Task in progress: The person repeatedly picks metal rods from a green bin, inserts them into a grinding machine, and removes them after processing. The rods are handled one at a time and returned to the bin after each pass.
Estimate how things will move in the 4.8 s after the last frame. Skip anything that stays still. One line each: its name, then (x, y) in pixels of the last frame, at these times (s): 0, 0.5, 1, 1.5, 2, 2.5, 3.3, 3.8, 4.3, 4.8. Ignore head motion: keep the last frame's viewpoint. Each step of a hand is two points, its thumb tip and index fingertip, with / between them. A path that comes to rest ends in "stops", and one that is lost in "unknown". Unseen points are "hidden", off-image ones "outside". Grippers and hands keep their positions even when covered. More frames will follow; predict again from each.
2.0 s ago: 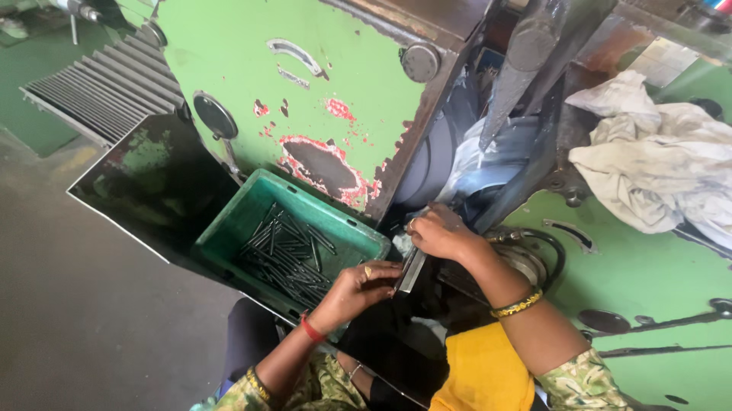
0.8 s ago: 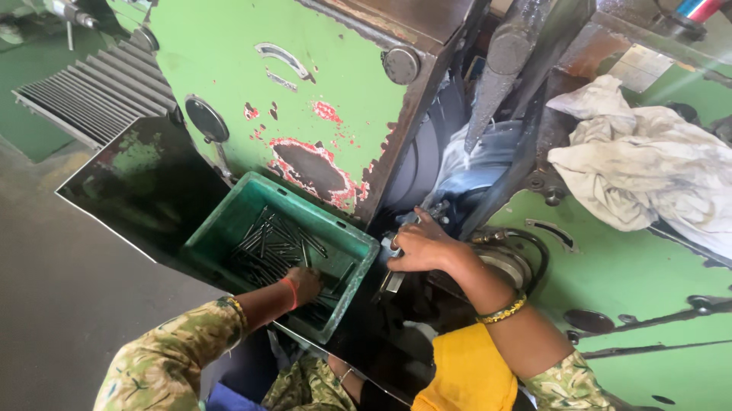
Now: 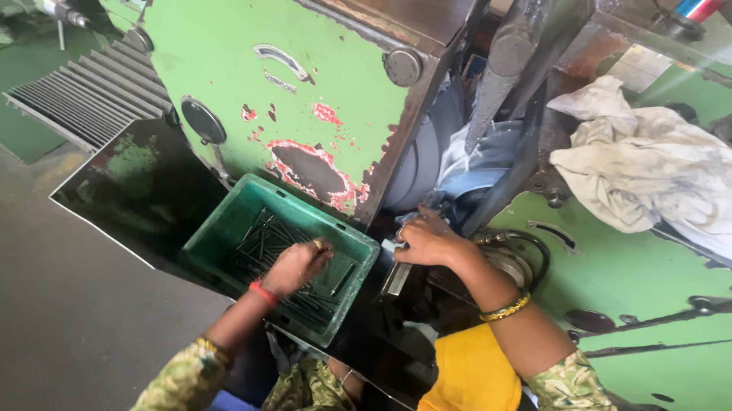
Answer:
thin dark metal rod: (317, 253) (381, 285) (389, 282) (392, 272) (391, 266) hidden hidden hidden hidden hidden
left hand: (326, 257)/(324, 254) (387, 266)/(389, 259) (390, 276)/(392, 264) (380, 299)/(381, 281) (374, 277)/(382, 254) (319, 285)/(326, 268) (324, 266)/(324, 260) (315, 271)/(315, 271) (316, 274)/(314, 273) (324, 265)/(328, 260)
right hand: (398, 258)/(404, 244) (404, 249)/(405, 240) (405, 243)/(405, 237) (406, 239)/(405, 237) (388, 284)/(401, 263) (396, 267)/(401, 247) (399, 263)/(404, 244) (401, 254)/(404, 242) (404, 253)/(407, 244) (403, 246)/(406, 240)

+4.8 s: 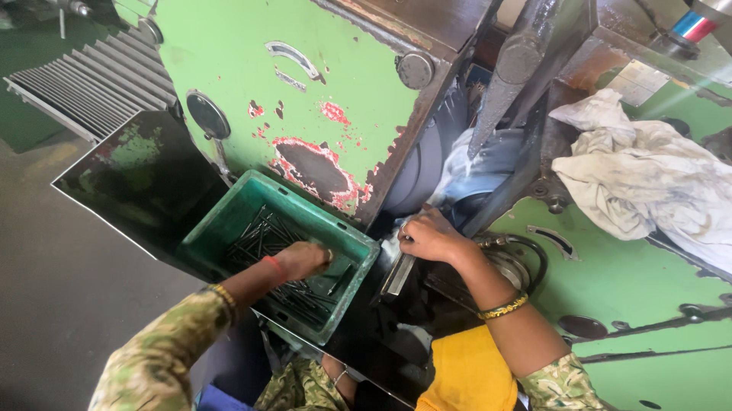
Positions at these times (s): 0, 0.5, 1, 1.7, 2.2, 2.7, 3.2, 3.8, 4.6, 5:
thin dark metal rod: hidden (365, 259) (395, 270) hidden hidden hidden hidden hidden hidden hidden
thin dark metal rod: hidden hidden hidden hidden hidden hidden (313, 244) (366, 259) (388, 274) hidden
left hand: (322, 264)/(326, 259) (349, 253)/(353, 247) (385, 295)/(386, 279) (386, 282)/(382, 241) (309, 281)/(312, 279) (312, 278)/(312, 278) (320, 239)/(323, 234) (355, 263)/(353, 261) (379, 290)/(374, 266) (365, 275)/(369, 252)
right hand: (402, 247)/(405, 241) (405, 244)/(405, 239) (407, 241)/(406, 237) (384, 274)/(384, 253) (393, 261)/(398, 242) (395, 261)/(399, 243) (397, 255)/(399, 241) (402, 246)/(407, 240) (395, 256)/(392, 243) (384, 273)/(387, 251)

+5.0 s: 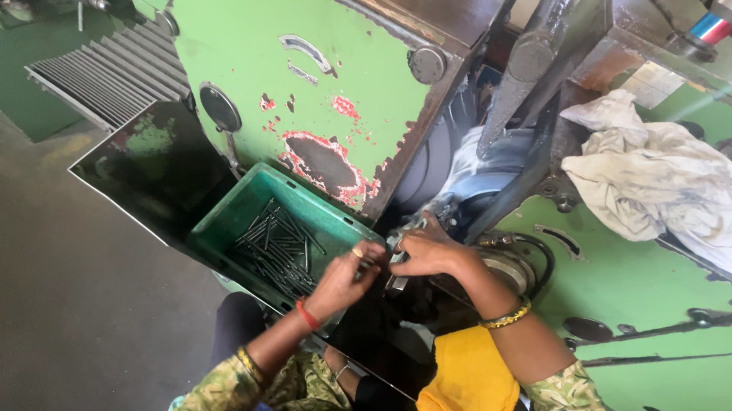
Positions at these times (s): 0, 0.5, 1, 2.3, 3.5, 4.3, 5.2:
thin dark metal rod: hidden hidden hidden (368, 243) (405, 252) hidden hidden
left hand: (373, 272)/(377, 249) (296, 285)/(306, 273) (331, 262)/(326, 258) (366, 243)/(369, 226) (399, 262)/(398, 252) (286, 220)/(287, 220) (388, 275)/(389, 266)
right hand: (392, 271)/(395, 249) (396, 264)/(403, 247) (409, 255)/(414, 239) (415, 246)/(417, 237) (413, 266)/(410, 241) (414, 250)/(415, 234) (415, 239)/(413, 234)

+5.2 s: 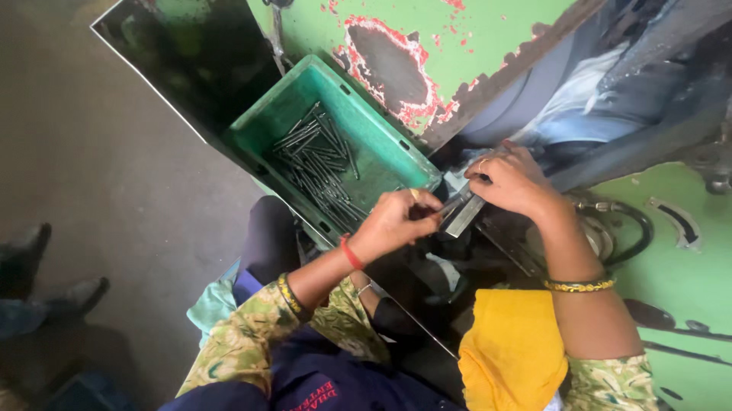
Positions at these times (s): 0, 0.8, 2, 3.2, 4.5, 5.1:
left hand: (438, 220)/(439, 210) (445, 212)/(449, 185) (365, 188)/(369, 176) (431, 247)/(440, 224) (331, 202)/(333, 199) (355, 187)/(360, 178)
right hand: (473, 183)/(470, 176) (455, 216)/(458, 192) (456, 206)/(458, 187) (469, 182)/(467, 180) (447, 214)/(459, 195) (452, 205)/(461, 188)

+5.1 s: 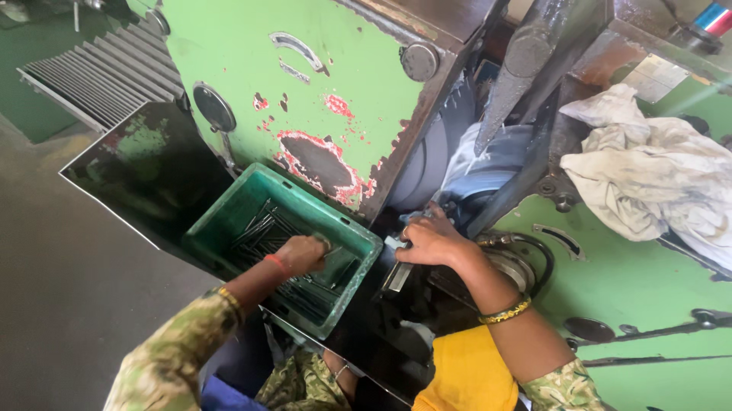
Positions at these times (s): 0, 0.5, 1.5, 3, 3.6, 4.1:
thin dark metal rod: (329, 253) (374, 251) (395, 261) hidden hidden hidden
thin dark metal rod: hidden hidden hidden (351, 225) (397, 244) (405, 245)
left hand: (320, 260)/(323, 251) (368, 263)/(371, 247) (392, 271)/(385, 260) (350, 239)/(353, 216) (392, 262)/(392, 250) (393, 266)/(397, 250)
right hand: (399, 257)/(406, 242) (408, 247)/(413, 239) (400, 254)/(395, 236) (420, 229)/(420, 218) (423, 219)/(421, 211) (422, 216)/(418, 209)

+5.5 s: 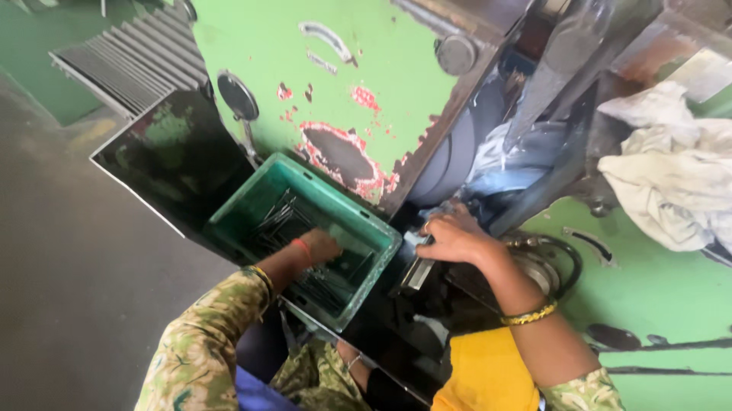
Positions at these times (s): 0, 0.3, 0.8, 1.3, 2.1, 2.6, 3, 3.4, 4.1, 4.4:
thin dark metal rod: hidden (350, 238) (411, 260) (415, 241) hidden hidden hidden hidden hidden hidden
thin dark metal rod: hidden hidden hidden hidden hidden hidden hidden (343, 250) (416, 262) (413, 262)
left hand: (332, 252)/(329, 252) (352, 242)/(354, 227) (414, 256)/(421, 243) (406, 259)/(413, 237) (375, 233)/(379, 218) (336, 250)/(339, 246) (340, 256)/(343, 251) (341, 241)/(338, 240) (402, 281)/(410, 266) (403, 268)/(402, 254)
right hand: (420, 253)/(425, 236) (426, 249)/(427, 238) (434, 237)/(436, 228) (435, 212)/(429, 205) (411, 260)/(415, 240) (419, 257)/(418, 240) (423, 249)/(425, 238) (427, 248)/(427, 238) (433, 232)/(428, 229) (420, 256)/(413, 234)

